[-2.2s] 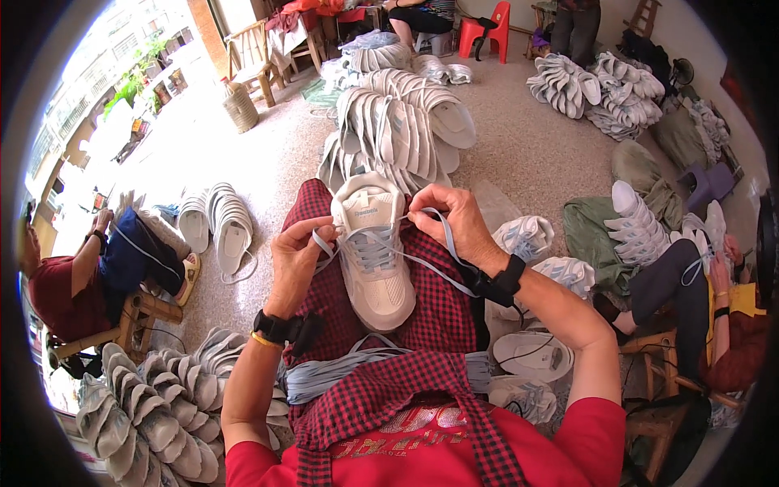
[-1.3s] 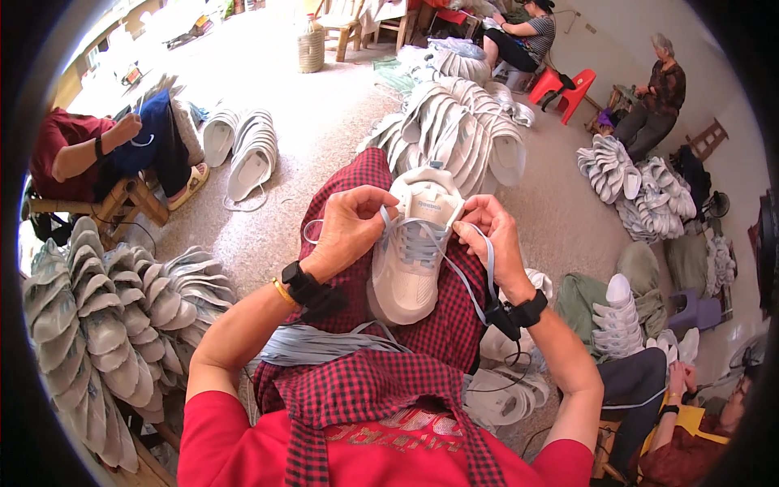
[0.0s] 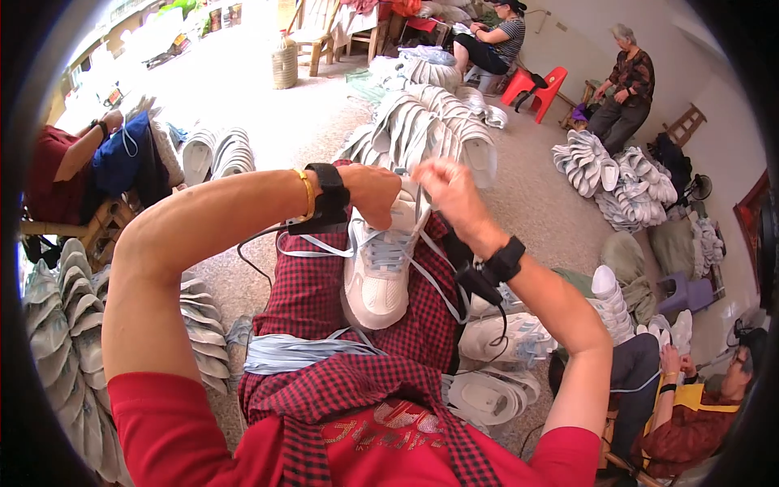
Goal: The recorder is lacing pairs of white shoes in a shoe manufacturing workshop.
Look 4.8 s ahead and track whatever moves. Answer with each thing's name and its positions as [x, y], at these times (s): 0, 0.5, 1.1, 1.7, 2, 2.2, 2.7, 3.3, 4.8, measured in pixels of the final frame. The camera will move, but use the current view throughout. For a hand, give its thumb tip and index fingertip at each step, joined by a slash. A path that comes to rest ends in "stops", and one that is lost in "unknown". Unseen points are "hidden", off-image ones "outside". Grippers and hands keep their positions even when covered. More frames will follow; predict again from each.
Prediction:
left hand: [374, 224]/[369, 212] [444, 24]/[439, 31] [481, 20]/[479, 31] [247, 186]/[246, 174] [341, 214]/[351, 190] [350, 209]/[356, 198] [377, 185]/[383, 173] [343, 205]/[351, 193] [235, 194]/[241, 186]
right hand: [417, 170]/[415, 181] outside [408, 176]/[397, 172] [514, 242]/[512, 236] [449, 234]/[447, 214] [442, 218]/[442, 213] [420, 228]/[415, 219] [425, 199]/[438, 221] [481, 246]/[482, 238]

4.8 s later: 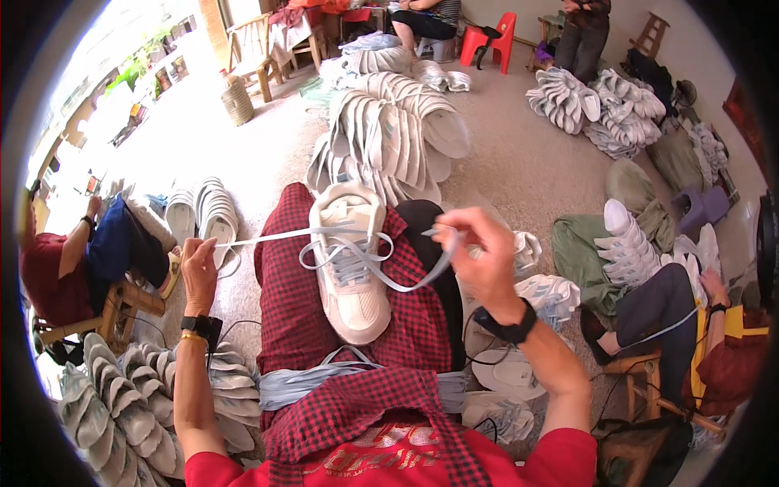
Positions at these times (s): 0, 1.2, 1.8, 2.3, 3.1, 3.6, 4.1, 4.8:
white shoe upper with blue lacing: [351, 263] [352, 268] [350, 266] [337, 268] [329, 272] [336, 275] [333, 268] [345, 265]
light blue shoelace: [348, 253] [351, 255] [350, 246] [356, 246] [349, 248] [350, 255] [347, 249] [366, 250]
left hand: [209, 248]/[212, 238] [327, 200]/[332, 198] [284, 220]/[294, 212] [321, 229]/[321, 230] [318, 230]/[315, 229] [329, 233]/[327, 234] [300, 225]/[300, 223] [278, 251]/[282, 237]
right hand: [447, 230]/[445, 221] [388, 223]/[390, 227] outside outside [448, 285]/[479, 295] [347, 216]/[341, 205] [368, 204]/[359, 195] [352, 205]/[354, 203]

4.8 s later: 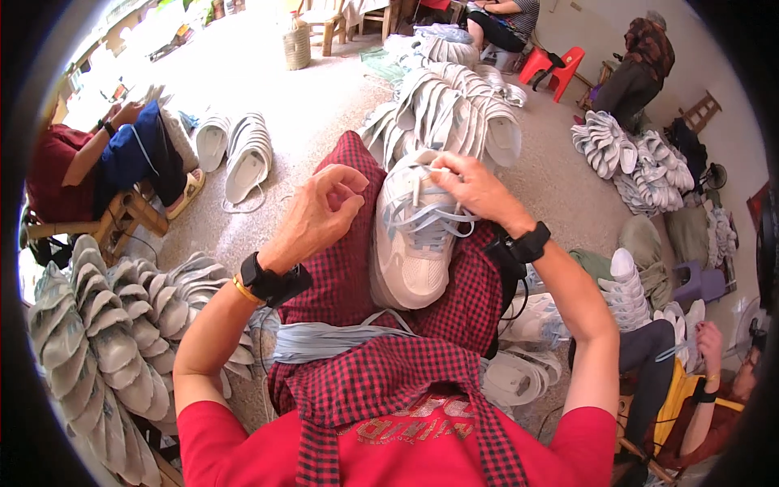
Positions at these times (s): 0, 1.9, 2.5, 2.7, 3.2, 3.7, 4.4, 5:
white shoe upper with blue lacing: [415, 231] [523, 213] [488, 208] [442, 209] hidden hidden hidden hidden
stack of unlaced white shoe uppers: hidden [411, 241] [260, 114] [309, 172] [410, 214] [407, 228] [406, 229] [415, 234]
left hand: [352, 198]/[358, 186] [416, 202]/[417, 188] [213, 91]/[247, 77] [249, 112]/[279, 106] [411, 144]/[420, 140] [391, 169]/[399, 166] [390, 154]/[406, 130] [408, 177]/[413, 165]
right hand: [433, 179]/[431, 178] [571, 224]/[559, 204] [536, 189]/[526, 167] [443, 200]/[434, 167] [490, 194]/[482, 183] [444, 286]/[440, 274] [464, 222]/[464, 210] [438, 186]/[438, 179]

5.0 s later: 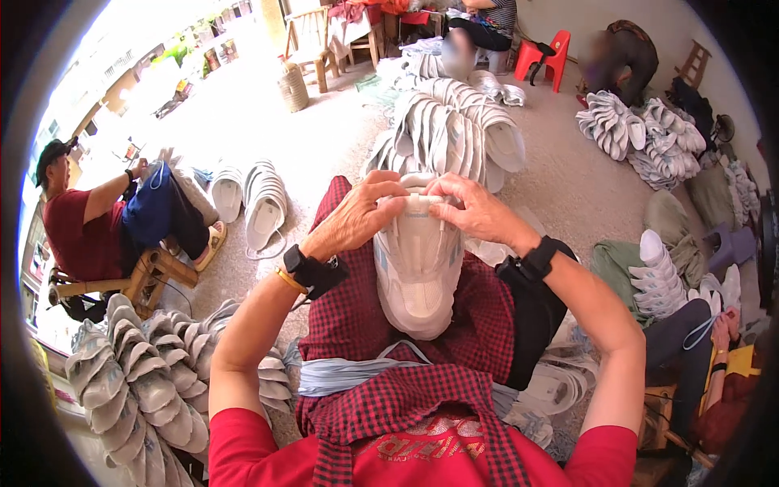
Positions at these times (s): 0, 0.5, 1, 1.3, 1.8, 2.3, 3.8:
stack of unlaced white shoe uppers: [417, 262] [419, 263] [423, 262] [410, 261] [430, 257] [453, 231] [429, 250]
left hand: [400, 209]/[405, 195] [427, 220]/[407, 190] [430, 233]/[414, 193] [413, 240]/[387, 188] [440, 271]/[407, 208] [447, 279]/[420, 205] [429, 283]/[407, 214]
right hand: [431, 212]/[432, 204] [451, 221]/[446, 199] [442, 220]/[443, 210] [432, 205]/[430, 192] [458, 202]/[461, 196] [501, 250]/[497, 248] [499, 209]/[490, 183]

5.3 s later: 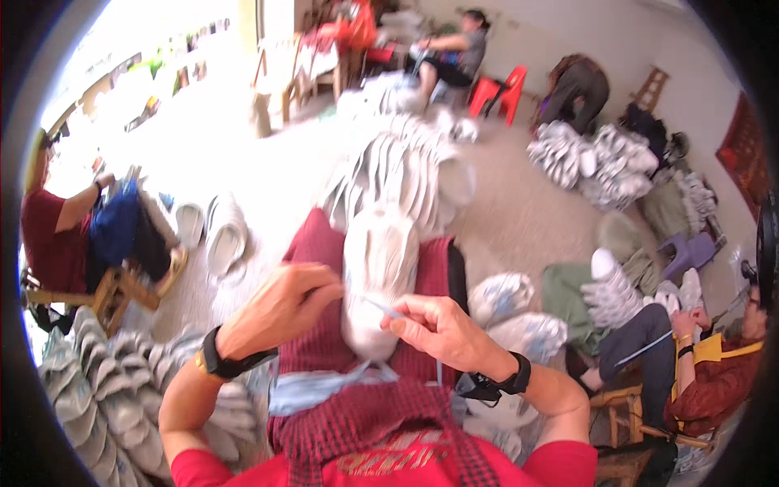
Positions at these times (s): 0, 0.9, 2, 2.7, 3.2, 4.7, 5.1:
light blue shoelace: [375, 303] [395, 270] [439, 414] [409, 315] [422, 319] [380, 286] [381, 285]
left hand: [332, 293]/[330, 295] [273, 239]/[291, 203] [332, 288]/[339, 253] [353, 313]/[343, 322] [379, 318]/[371, 329] [361, 286]/[356, 286] [363, 286]/[358, 288]
right hand: [394, 331]/[392, 327] [598, 266]/[615, 205] [642, 294]/[659, 214] [480, 308]/[480, 330] [488, 301]/[478, 286] [392, 278]/[394, 281] [393, 276]/[398, 279]

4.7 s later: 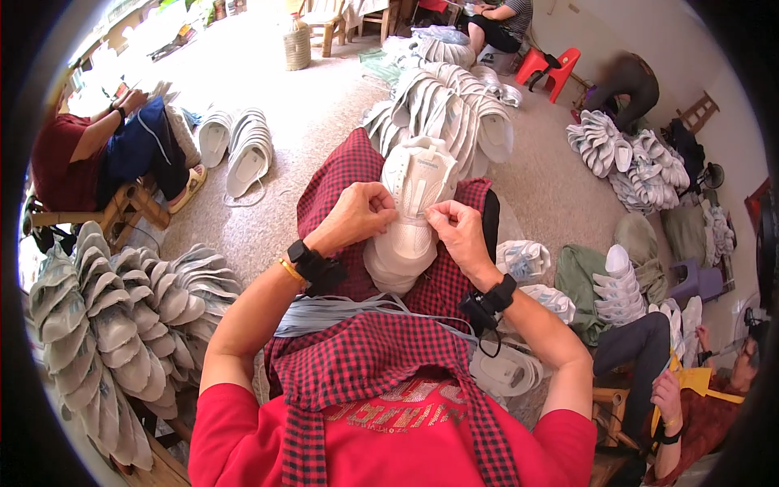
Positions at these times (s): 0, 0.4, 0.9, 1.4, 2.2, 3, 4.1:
left hand: [394, 214]/[388, 214] [395, 214]/[390, 216] [395, 214]/[390, 216] [396, 215]/[391, 216] [399, 214]/[396, 211] [398, 214]/[393, 207] [352, 187]/[355, 172]
right hand: [428, 211]/[428, 216] [429, 210]/[432, 215] [424, 214]/[425, 221] [425, 220]/[438, 219] [426, 216]/[430, 215] [419, 217]/[423, 215] [446, 234]/[449, 225]

